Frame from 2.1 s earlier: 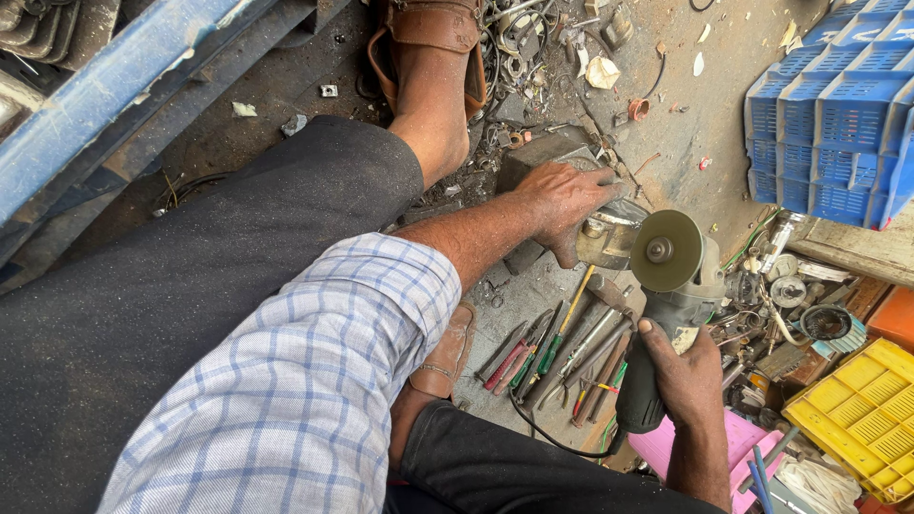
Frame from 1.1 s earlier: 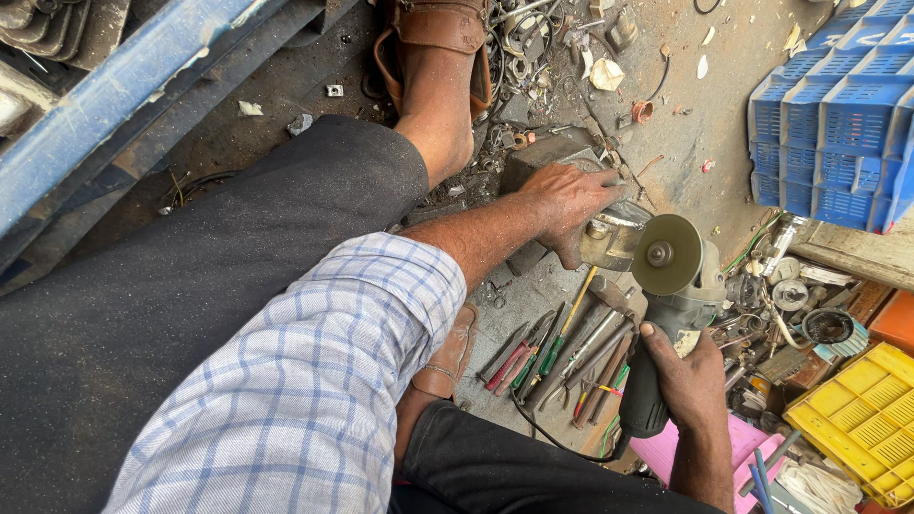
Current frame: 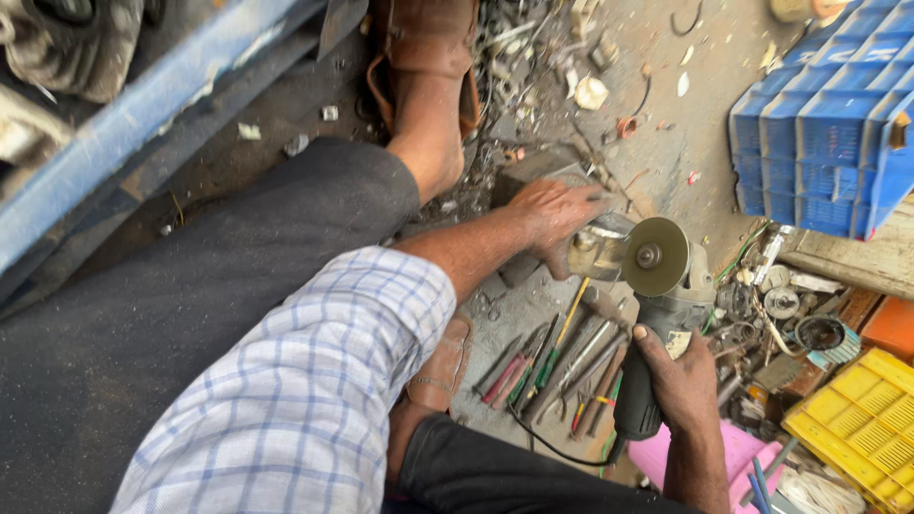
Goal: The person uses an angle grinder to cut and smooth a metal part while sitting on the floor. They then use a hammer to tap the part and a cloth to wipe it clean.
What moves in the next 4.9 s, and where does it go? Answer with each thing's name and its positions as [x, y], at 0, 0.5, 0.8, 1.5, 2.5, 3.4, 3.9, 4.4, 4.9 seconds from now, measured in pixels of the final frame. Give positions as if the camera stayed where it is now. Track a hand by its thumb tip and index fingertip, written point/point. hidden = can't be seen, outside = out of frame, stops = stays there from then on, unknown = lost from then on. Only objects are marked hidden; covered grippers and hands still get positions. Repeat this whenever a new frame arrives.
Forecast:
angle grinder: [658, 323] [680, 368] [651, 378] [609, 380] [602, 371] [569, 356] [590, 376] [603, 377] [606, 379]
round metal housing: [600, 247] [576, 246] [568, 249] [562, 247] [585, 234] [567, 217] [597, 247] [563, 232] [602, 228]
left hand: [551, 281]/[609, 199] [541, 286]/[594, 195] [532, 288]/[576, 203] [537, 263]/[574, 220] [575, 269]/[601, 199] [548, 257]/[573, 182] [572, 269]/[622, 222] [531, 256]/[567, 200] [639, 252]/[624, 190]
right hand: [639, 330]/[655, 321] [666, 378]/[669, 361] [687, 390]/[666, 372] [649, 392]/[603, 370] [642, 384]/[594, 368] [601, 369]/[563, 357] [626, 390]/[580, 376] [640, 389]/[593, 371] [643, 392]/[597, 372]

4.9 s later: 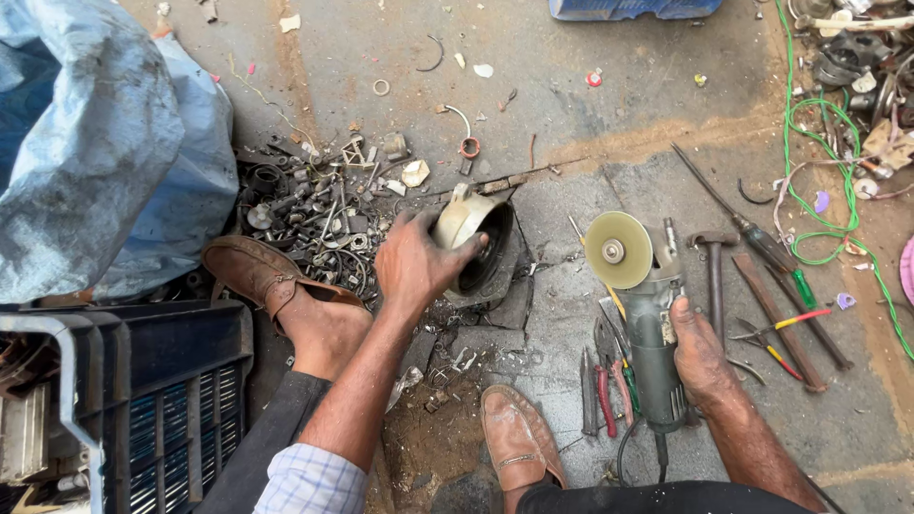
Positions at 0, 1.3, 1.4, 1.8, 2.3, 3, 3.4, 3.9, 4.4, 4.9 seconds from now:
angle grinder: [644, 317] [646, 320] [648, 310] [643, 314] [645, 309] [619, 308] [601, 298] [571, 282] [540, 264] [569, 276]
round metal housing: [473, 243] [474, 259] [472, 256] [474, 263] [441, 272] stops
left hand: [480, 248]/[437, 221] [460, 307]/[435, 248] [462, 312]/[434, 250] [468, 316]/[432, 253] [409, 341]/[368, 339] [319, 352]/[309, 358] [353, 483]/[290, 453] outside outside outside
right hand: [682, 300]/[642, 313] [686, 299]/[645, 308] [687, 297]/[646, 307] [678, 300]/[640, 308] [684, 293]/[645, 305] [663, 296]/[631, 318] unknown

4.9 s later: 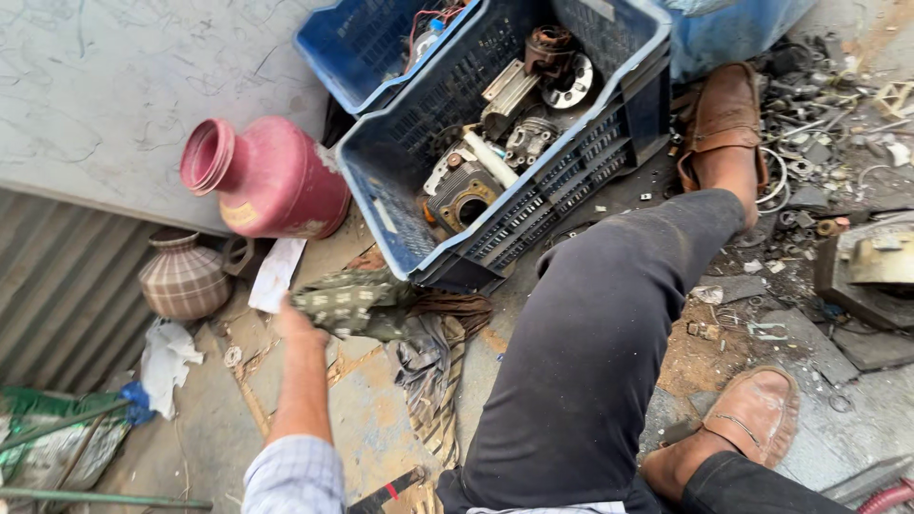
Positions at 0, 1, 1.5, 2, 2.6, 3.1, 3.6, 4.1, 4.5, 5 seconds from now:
round metal housing: [883, 254] [883, 254] [883, 254] [883, 254] [883, 254] [883, 254] [883, 254] outside outside [896, 270]
green patterned cloth: [357, 306] [776, 230] [761, 264] [845, 236] outside stops
left hand: [281, 287]/[303, 278] [725, 259]/[733, 238] [699, 267]/[709, 268] [732, 307]/[752, 267] outside/[861, 476] outside/[828, 488] outside/[814, 475] [799, 324]/[836, 265] [819, 321]/[842, 247] [797, 323]/[852, 251]
right hand: outside/[905, 403] outside outside outside outside outside outside outside outside outside

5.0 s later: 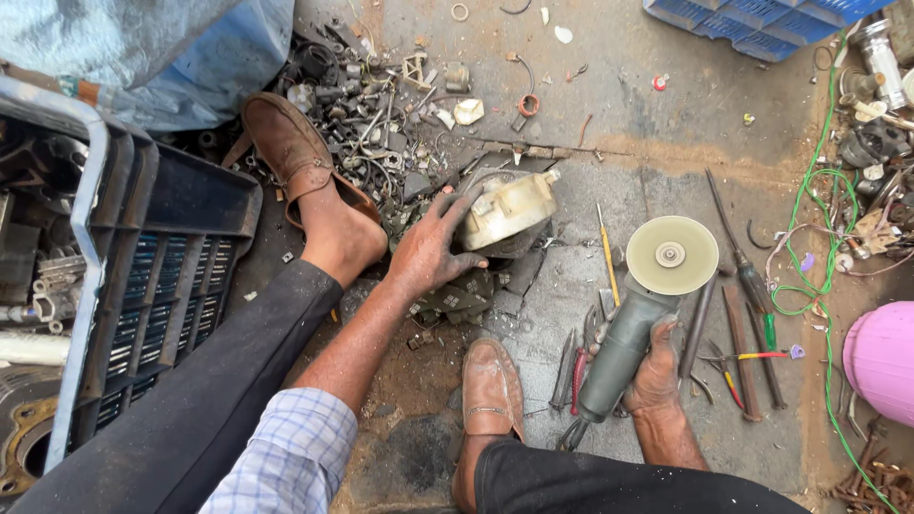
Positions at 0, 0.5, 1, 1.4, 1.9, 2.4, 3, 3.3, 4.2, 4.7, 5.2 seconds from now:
angle grinder: [641, 314] [643, 316] [642, 311] [637, 311] [627, 297] [644, 272] [639, 269] stops
round metal housing: [507, 211] [504, 205] [504, 205] [514, 202] [514, 204] [529, 209] stops
green patterned cloth: [457, 290] [457, 290] [439, 235] [468, 213] [442, 208] [444, 202] [436, 205] [435, 207] [427, 208] stops
left hand: [485, 272]/[476, 190] [469, 288]/[407, 236] [447, 269]/[432, 244] [494, 258]/[441, 191] [492, 260]/[458, 186] [482, 264]/[470, 190] [468, 251]/[474, 199] [464, 236]/[471, 201] [469, 230]/[471, 204] [468, 234]/[474, 198] [471, 238]/[475, 195]
right hand: [674, 324]/[623, 314] [676, 322]/[621, 317] [674, 320]/[622, 314] [667, 319]/[620, 306] [649, 293]/[617, 304] [651, 274]/[650, 262] [637, 266]/[648, 260] [634, 264]/[647, 255] [635, 265]/[651, 255] [632, 268]/[657, 252] [629, 268]/[648, 249]

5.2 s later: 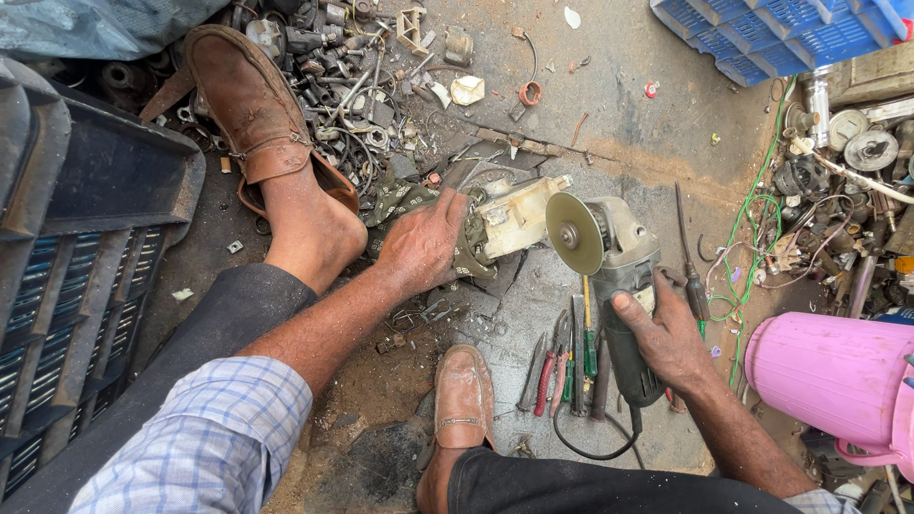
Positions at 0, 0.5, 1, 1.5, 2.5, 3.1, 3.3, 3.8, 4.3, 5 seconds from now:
left hand: [447, 243]/[458, 197] [449, 239]/[455, 204] [455, 263]/[460, 194] [459, 274]/[461, 196] [463, 267]/[459, 201] [461, 265]/[460, 199] stops

